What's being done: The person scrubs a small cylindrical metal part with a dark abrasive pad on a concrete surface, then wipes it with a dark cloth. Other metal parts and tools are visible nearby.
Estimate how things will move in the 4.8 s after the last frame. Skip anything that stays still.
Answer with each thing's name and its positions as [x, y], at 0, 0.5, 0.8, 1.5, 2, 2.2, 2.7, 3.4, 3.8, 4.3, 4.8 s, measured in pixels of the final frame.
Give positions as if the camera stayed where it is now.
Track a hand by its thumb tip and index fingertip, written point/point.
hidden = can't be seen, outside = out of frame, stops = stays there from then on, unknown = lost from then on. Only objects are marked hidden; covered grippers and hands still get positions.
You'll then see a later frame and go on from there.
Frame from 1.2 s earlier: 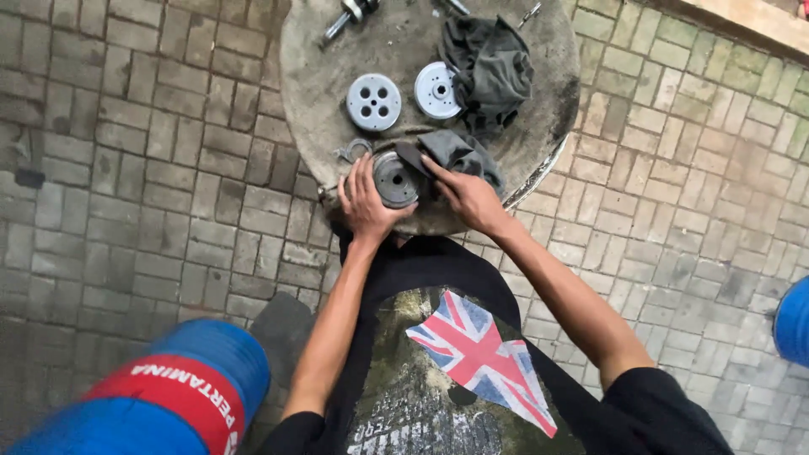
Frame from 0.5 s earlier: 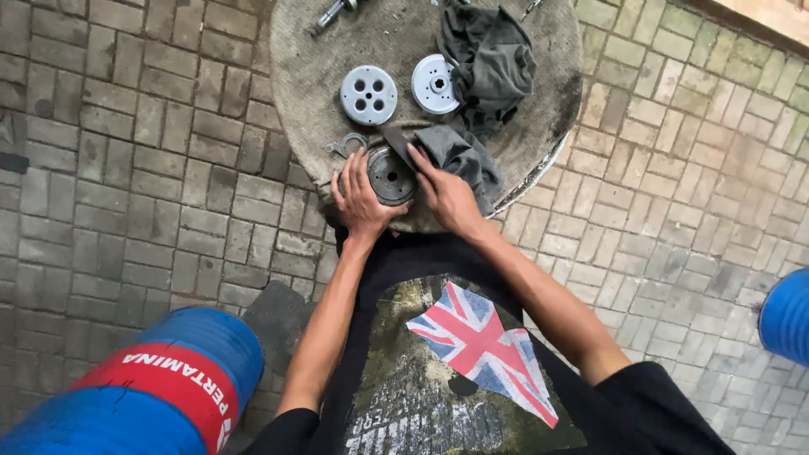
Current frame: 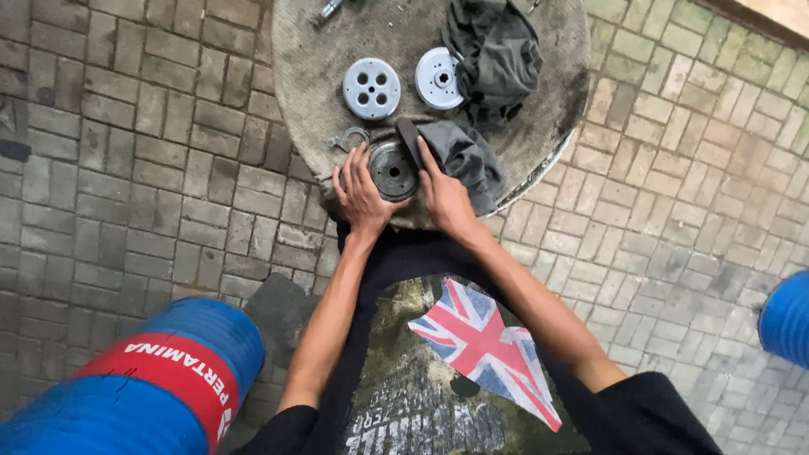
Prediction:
dark abrasive block: [412, 144] [429, 146] [414, 164] [415, 152] [403, 163] [393, 134] [396, 130] [395, 139] [394, 139] [394, 129] [394, 136]
left hand: [412, 202]/[370, 152] [426, 197]/[369, 160] [417, 204]/[370, 154] [407, 205]/[374, 153] [416, 195]/[372, 154] [406, 195]/[373, 156] [405, 206]/[373, 156] [395, 207]/[374, 151] stops
right hand: [424, 174]/[420, 137] [430, 174]/[433, 132] [414, 196]/[411, 157] [417, 183]/[417, 144] [403, 199]/[399, 156] [396, 168]/[391, 128] [397, 162]/[394, 121] [397, 174]/[397, 131] [393, 164]/[394, 123] [394, 156]/[396, 114] [393, 167]/[395, 127]

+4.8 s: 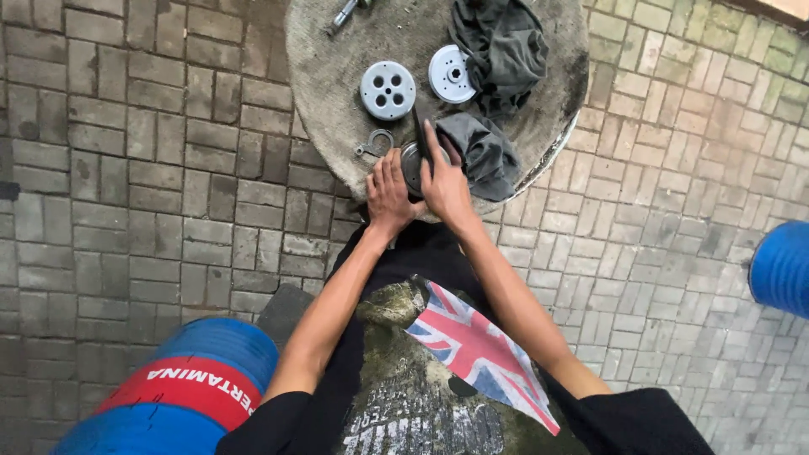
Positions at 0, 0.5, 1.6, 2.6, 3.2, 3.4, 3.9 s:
dark abrasive block: [422, 133] [422, 140] [420, 131] [431, 148] [423, 134] [421, 146] [466, 193]
right hand: [423, 162]/[423, 124] [421, 171]/[420, 132] [418, 159]/[416, 118] [429, 175]/[428, 133] [423, 158]/[424, 121] [422, 172]/[423, 136] [458, 216]/[480, 179]

